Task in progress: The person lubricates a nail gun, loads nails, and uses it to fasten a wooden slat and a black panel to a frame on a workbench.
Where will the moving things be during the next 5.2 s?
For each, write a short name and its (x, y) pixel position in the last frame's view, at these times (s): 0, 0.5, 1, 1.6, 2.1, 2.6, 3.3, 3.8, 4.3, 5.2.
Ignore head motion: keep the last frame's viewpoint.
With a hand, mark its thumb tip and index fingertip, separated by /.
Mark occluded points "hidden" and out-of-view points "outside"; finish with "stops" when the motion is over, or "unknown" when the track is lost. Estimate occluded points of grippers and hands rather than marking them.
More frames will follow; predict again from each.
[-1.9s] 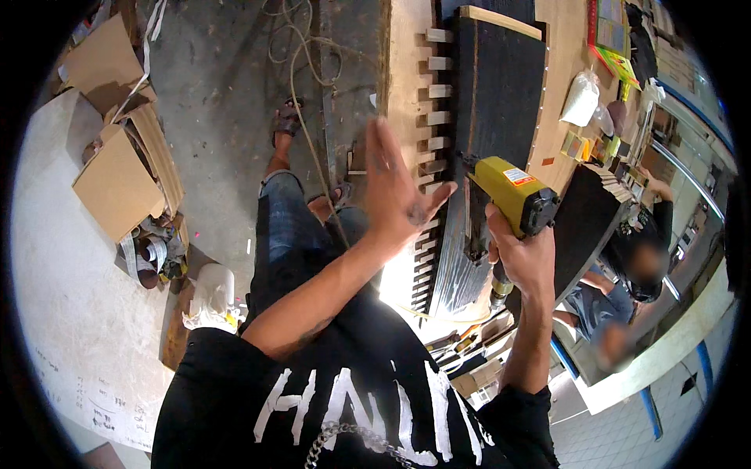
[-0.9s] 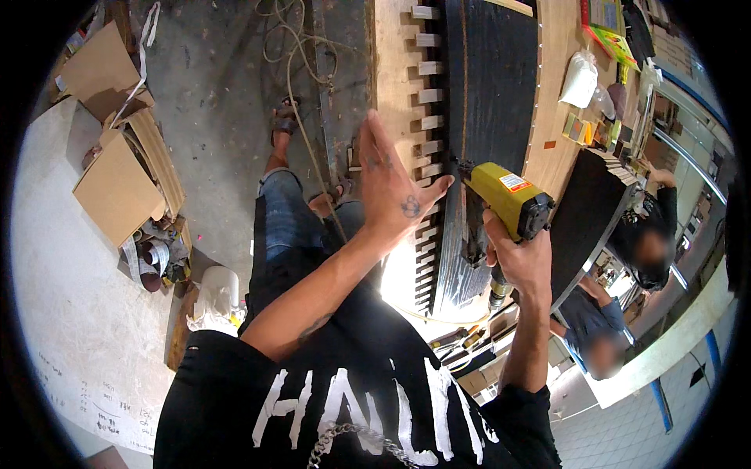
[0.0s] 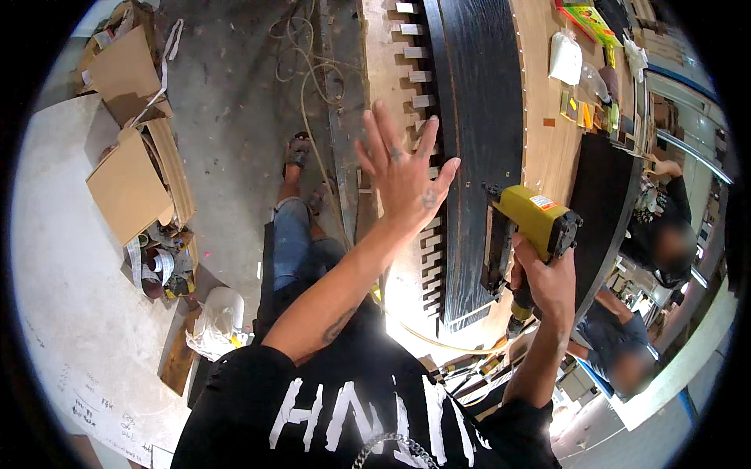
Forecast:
yellow pneumatic nail gun: (532, 222) (527, 207) (512, 166) (514, 162) (519, 184) (513, 187) (507, 209) (511, 233) (506, 239) (503, 255)
left hand: (453, 164)/(433, 124) (453, 180)/(406, 120) (454, 175)/(388, 122) (455, 175)/(392, 122) (460, 199)/(391, 138) (456, 193)/(393, 134) (459, 212)/(398, 151) (454, 224)/(402, 161) (459, 227)/(403, 162) (454, 252)/(406, 193)
right hand: (515, 239)/(515, 233) (506, 222)/(506, 219) (493, 180)/(494, 179) (494, 177)/(495, 174) (499, 197)/(499, 194) (494, 202)/(495, 199) (489, 225)/(492, 222) (494, 248)/(496, 244) (487, 253)/(490, 251) (485, 270)/(488, 262)

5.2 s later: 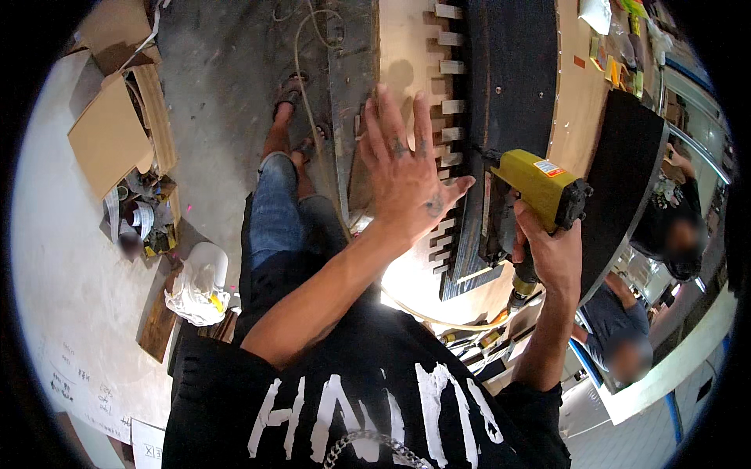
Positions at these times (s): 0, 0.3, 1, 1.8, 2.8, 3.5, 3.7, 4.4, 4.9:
yellow pneumatic nail gun: (537, 189) (537, 186) (524, 211) (523, 234) (514, 253) (505, 269) (505, 268) (500, 281) (498, 282)
left hand: (473, 185)/(418, 98) (472, 203)/(418, 122) (470, 208)/(421, 129) (463, 216)/(425, 136) unknown
right hand: (516, 205)/(517, 199) (515, 202)/(516, 200) (505, 225)/(506, 223) (502, 247)/(503, 239) (496, 264)/(497, 255) (490, 282)/(493, 269) (489, 282)/(491, 270) (484, 290)/(487, 291) (482, 292)/(485, 289)

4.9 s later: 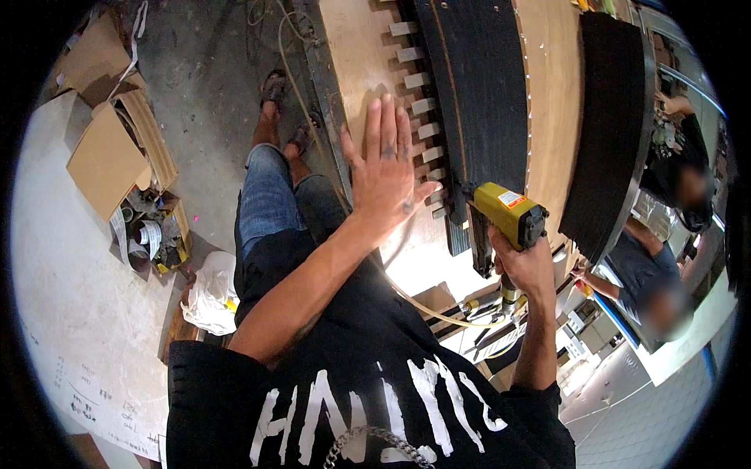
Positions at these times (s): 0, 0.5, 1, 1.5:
yellow pneumatic nail gun: (506, 216) (519, 241) (508, 223) (510, 221)
right hand: (489, 228)/(494, 228) (503, 252)/(507, 247) (493, 232)/(496, 229) (494, 231)/(496, 225)

